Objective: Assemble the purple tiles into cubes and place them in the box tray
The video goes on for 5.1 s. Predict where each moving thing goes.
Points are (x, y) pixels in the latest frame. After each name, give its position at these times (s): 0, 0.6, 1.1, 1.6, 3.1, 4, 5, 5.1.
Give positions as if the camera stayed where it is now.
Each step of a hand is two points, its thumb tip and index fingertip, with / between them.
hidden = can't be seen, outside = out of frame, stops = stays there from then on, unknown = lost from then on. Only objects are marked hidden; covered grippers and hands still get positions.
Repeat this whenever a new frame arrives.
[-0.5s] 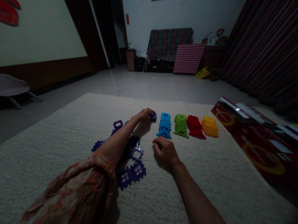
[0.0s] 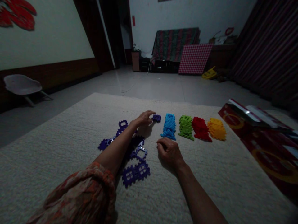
purple square tile: hidden (136, 125) (146, 123) (150, 125) (157, 117) stops
purple square tile: hidden (139, 141) (139, 141) (139, 141) (139, 141) (139, 141) (149, 132) (149, 131)
left hand: (149, 120)/(156, 113) (133, 127)/(138, 122) (145, 121)/(148, 120) (150, 127)/(153, 121) (154, 120)/(159, 115) (134, 133)/(136, 129) (149, 131)/(153, 127) (148, 131)/(151, 123)

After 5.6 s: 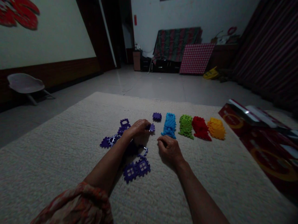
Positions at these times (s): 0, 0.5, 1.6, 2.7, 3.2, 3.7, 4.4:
purple square tile: (152, 129) (158, 115) stops
purple window tile: (143, 166) (143, 166) (143, 166) (144, 166) (144, 140) (135, 132) (135, 132)
left hand: (147, 130)/(151, 128) (153, 117)/(158, 113) (137, 120)/(142, 115) (143, 174)/(146, 156) (144, 145)/(145, 135) (136, 121)/(135, 122) (129, 121)/(129, 118)
right hand: (160, 141)/(157, 143) (160, 141)/(157, 142) (160, 141)/(157, 142) (159, 142)/(157, 143) (159, 141)/(157, 142) (160, 141)/(157, 142) (149, 145)/(143, 144)

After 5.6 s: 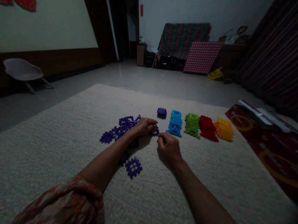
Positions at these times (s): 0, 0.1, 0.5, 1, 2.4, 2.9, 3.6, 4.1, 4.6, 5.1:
purple open-frame tile: (155, 131) (155, 131) (156, 130) (163, 111) (163, 111) (163, 111) (163, 111) hidden hidden hidden
purple window tile: hidden hidden hidden hidden (148, 122) (152, 118) (153, 122) (162, 115) stops
left hand: (152, 125)/(158, 124) (152, 125)/(156, 123) (152, 135)/(155, 130) (156, 112)/(163, 105) (149, 126)/(149, 121) (151, 123)/(154, 113) (149, 119)/(153, 117) (157, 114)/(161, 111) stops

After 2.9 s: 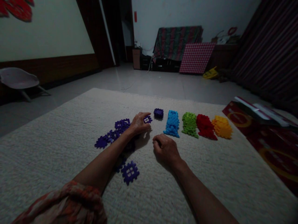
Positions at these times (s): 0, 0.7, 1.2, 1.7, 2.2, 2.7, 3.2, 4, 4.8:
purple window tile: (148, 119) (149, 124) (158, 116) stops
left hand: (147, 124)/(150, 114) (145, 121)/(149, 119) (153, 115)/(157, 112) (153, 115)/(157, 112) (153, 114)/(157, 111) (153, 115)/(157, 110) (137, 113)/(141, 111) (134, 137)/(139, 127) (139, 136)/(141, 126)

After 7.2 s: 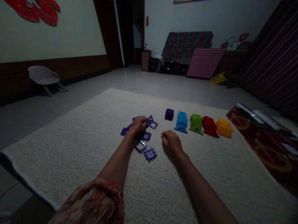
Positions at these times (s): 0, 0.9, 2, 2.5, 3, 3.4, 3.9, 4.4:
purple open-frame tile: (153, 125) (158, 122) (160, 122) (159, 119) (161, 120) (167, 116) stops
left hand: (144, 123)/(149, 120) (147, 123)/(151, 121) (157, 127)/(160, 123) (155, 123)/(159, 123) (154, 120)/(156, 118) (148, 117)/(151, 115) (146, 116)/(149, 113) (138, 114)/(141, 111)
right hand: (164, 137)/(161, 135) (163, 122)/(160, 125) (163, 118)/(161, 125) (160, 125)/(162, 114) (161, 124)/(162, 115) (169, 120)/(167, 113) (169, 120)/(168, 112) (166, 121)/(165, 113)

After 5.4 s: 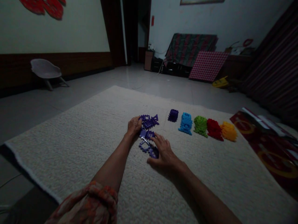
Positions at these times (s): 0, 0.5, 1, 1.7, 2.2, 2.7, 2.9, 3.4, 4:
purple window tile: (154, 152) (165, 143) (167, 145) (171, 139) (173, 117) stops
left hand: (140, 120)/(142, 117) (150, 118)/(153, 117) unknown
right hand: (150, 158)/(151, 138) (161, 146)/(159, 133) (171, 150)/(164, 139) (174, 145)/(168, 135) (174, 123)/(172, 115) (173, 122)/(172, 114) (173, 122)/(172, 114) (162, 126)/(159, 122) (165, 123)/(162, 121)

